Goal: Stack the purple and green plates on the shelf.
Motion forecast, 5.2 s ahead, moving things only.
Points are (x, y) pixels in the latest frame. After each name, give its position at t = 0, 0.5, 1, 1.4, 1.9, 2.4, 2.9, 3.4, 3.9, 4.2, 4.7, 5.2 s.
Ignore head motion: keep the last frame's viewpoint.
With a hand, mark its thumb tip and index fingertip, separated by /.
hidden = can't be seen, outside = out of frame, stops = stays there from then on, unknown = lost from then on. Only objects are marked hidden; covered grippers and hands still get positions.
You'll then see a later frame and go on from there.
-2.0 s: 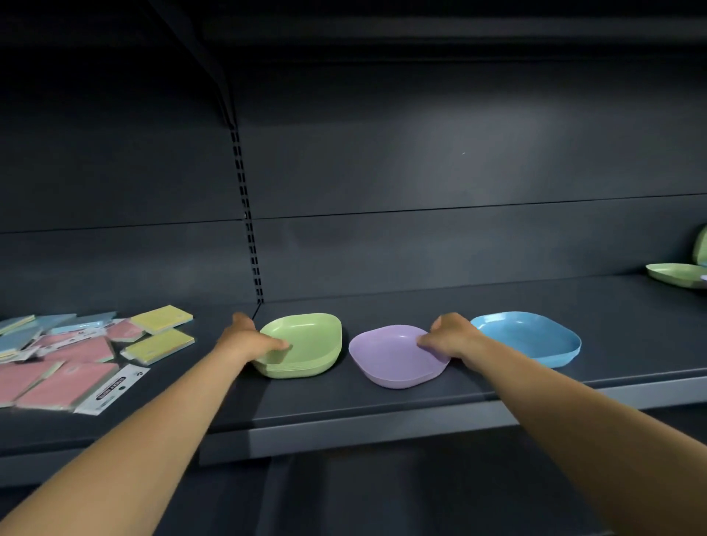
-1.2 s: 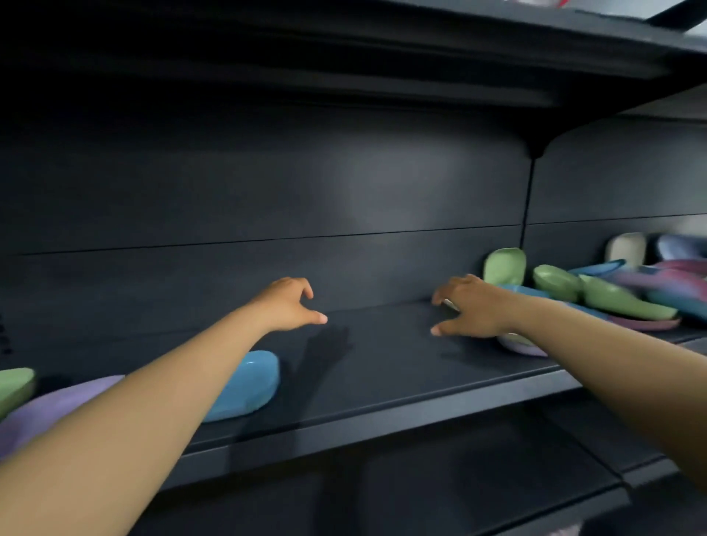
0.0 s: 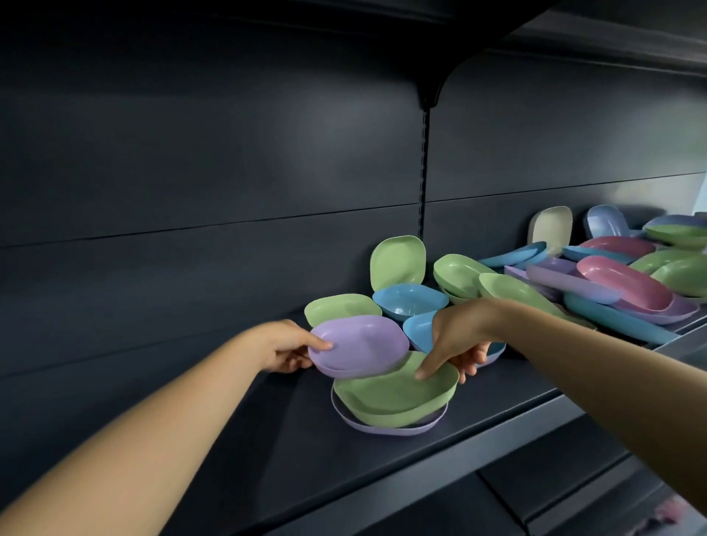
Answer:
purple square plate: (359, 345) (331, 333) (152, 314) outside outside outside outside stops
green square plate: (394, 392) (395, 384) (307, 293) (3, 340) outside outside outside outside outside outside outside outside
left hand: (331, 353)/(318, 352) (302, 341)/(301, 336) (119, 335)/(114, 327) outside outside outside outside outside outside outside outside outside
right hand: (415, 376)/(453, 372) (426, 379)/(453, 367) (340, 310)/(344, 305) (60, 364)/(61, 355) outside outside outside outside outside outside outside outside/(34, 408)

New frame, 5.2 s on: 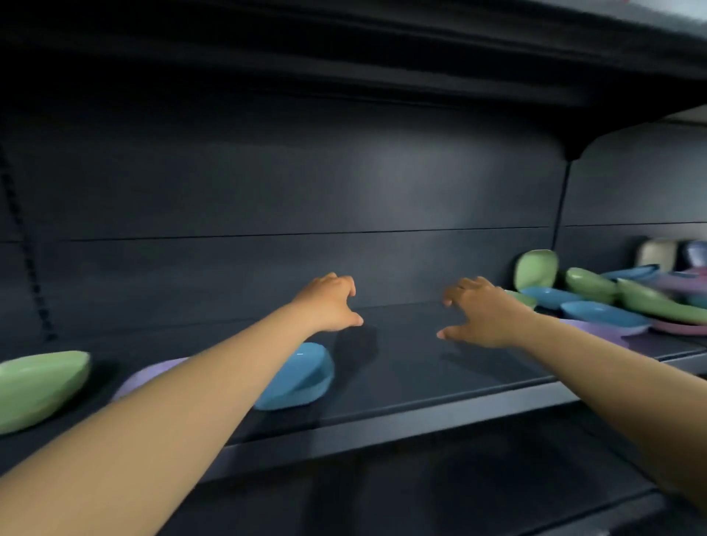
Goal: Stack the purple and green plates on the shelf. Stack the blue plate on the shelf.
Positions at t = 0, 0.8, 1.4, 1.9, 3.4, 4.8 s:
green square plate: (521, 300) (521, 300) (493, 307) (485, 298) (33, 302) (38, 387)
purple square plate: (594, 330) (594, 330) (579, 337) (581, 336) (212, 298) (145, 394)
left hand: (363, 315)/(354, 289) (503, 301)/(487, 306) (497, 309)/(462, 303) (485, 302)/(459, 303) (5, 321)/outside outside
right hand: (433, 331)/(442, 300) (588, 335)/(567, 307) (564, 347)/(549, 331) (562, 344)/(554, 337) (216, 286)/(238, 280) (167, 395)/(199, 368)

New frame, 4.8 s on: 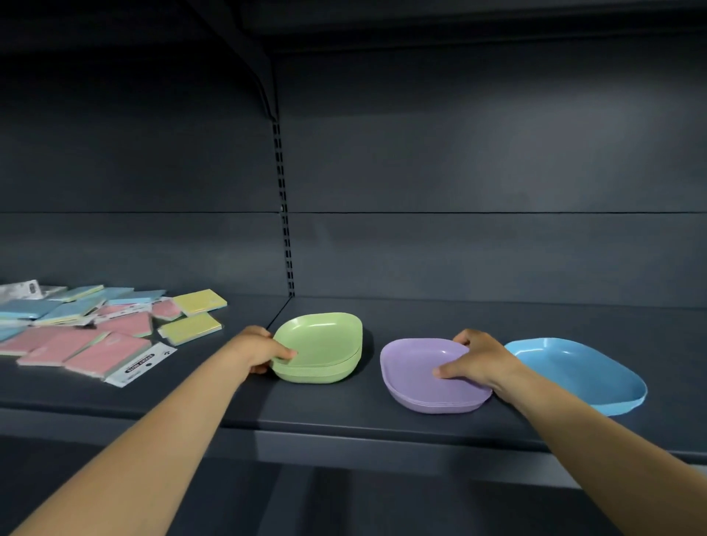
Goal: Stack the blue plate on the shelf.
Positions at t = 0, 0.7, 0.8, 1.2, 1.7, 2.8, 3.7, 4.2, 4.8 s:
green square plate: (317, 341) (344, 348) stops
left hand: (297, 355)/(277, 345) (400, 291)/(391, 265) (462, 287)/(454, 258) outside outside outside outside outside outside
right hand: (433, 372)/(451, 350) (545, 327)/(553, 279) (601, 332)/(605, 278) outside outside outside outside outside outside

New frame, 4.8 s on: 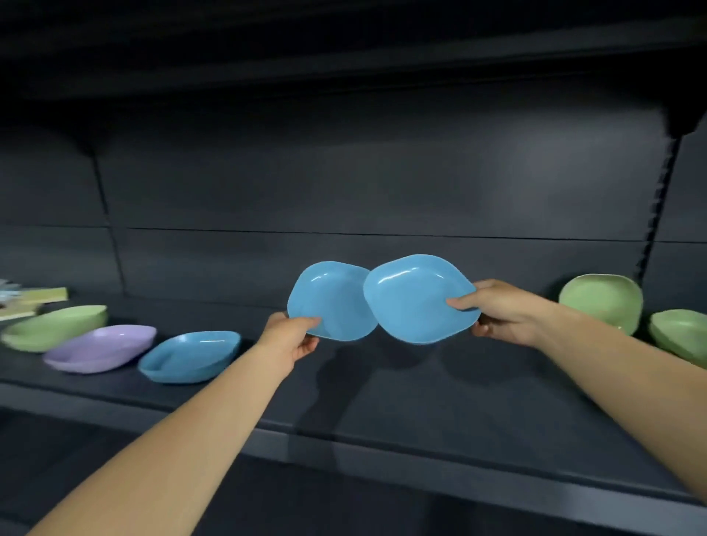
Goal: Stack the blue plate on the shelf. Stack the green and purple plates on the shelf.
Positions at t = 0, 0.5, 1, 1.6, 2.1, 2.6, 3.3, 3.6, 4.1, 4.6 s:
blue square plate: (334, 301) (173, 317) (182, 339) (230, 347) (224, 358) hidden hidden hidden hidden hidden
blue square plate: (421, 298) (260, 317) (249, 313) (275, 314) (248, 332) (228, 343) stops
left hand: (319, 319)/(312, 314) (158, 333)/(153, 330) (158, 350)/(157, 344) (201, 353)/(199, 343) (202, 325)/(204, 339) (209, 342)/(209, 342) (211, 351)/(208, 339) (242, 320)/(234, 302) (444, 325)/(438, 292) (576, 318)/(550, 295)
right hand: (447, 306)/(443, 303) (282, 335)/(286, 333) (266, 331)/(271, 329) (293, 332)/(298, 326) (268, 326)/(284, 326) (232, 352)/(265, 320) (231, 359)/(270, 325) (299, 350)/(327, 314) (578, 376)/(581, 315) (678, 371)/(645, 332)

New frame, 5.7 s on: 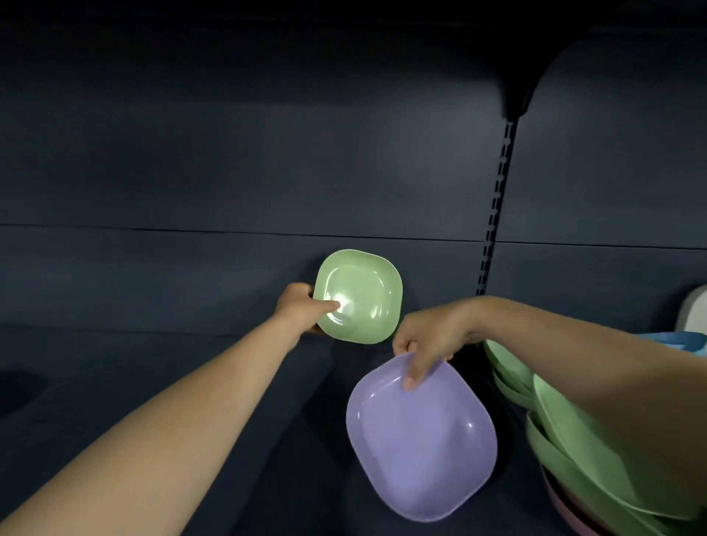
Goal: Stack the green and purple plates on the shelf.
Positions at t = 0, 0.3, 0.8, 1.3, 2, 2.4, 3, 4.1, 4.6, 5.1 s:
green square plate: (357, 296) (222, 295) outside outside outside outside outside outside outside outside
purple square plate: (421, 437) (297, 380) outside outside outside outside outside outside stops
left hand: (338, 304)/(331, 302) (202, 311)/(199, 301) outside outside outside outside outside outside outside outside
right hand: (405, 386)/(415, 371) (314, 344)/(325, 345) outside outside outside outside outside outside outside outside

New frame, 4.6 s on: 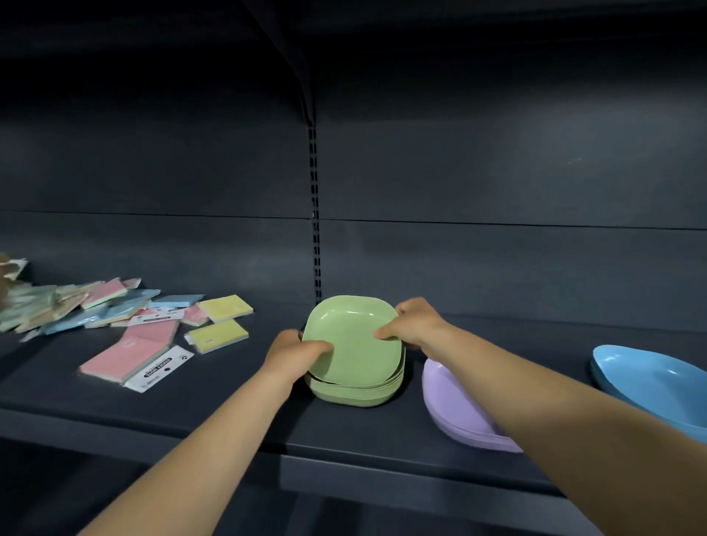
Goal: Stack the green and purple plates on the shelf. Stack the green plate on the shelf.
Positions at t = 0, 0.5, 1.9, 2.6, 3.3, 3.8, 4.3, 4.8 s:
green square plate: (352, 340) (355, 360) hidden hidden hidden hidden hidden hidden
left hand: (331, 342)/(319, 344) (330, 362)/(315, 349) outside outside outside outside outside outside
right hand: (373, 337)/(396, 325) (376, 359)/(385, 338) outside outside outside outside outside outside

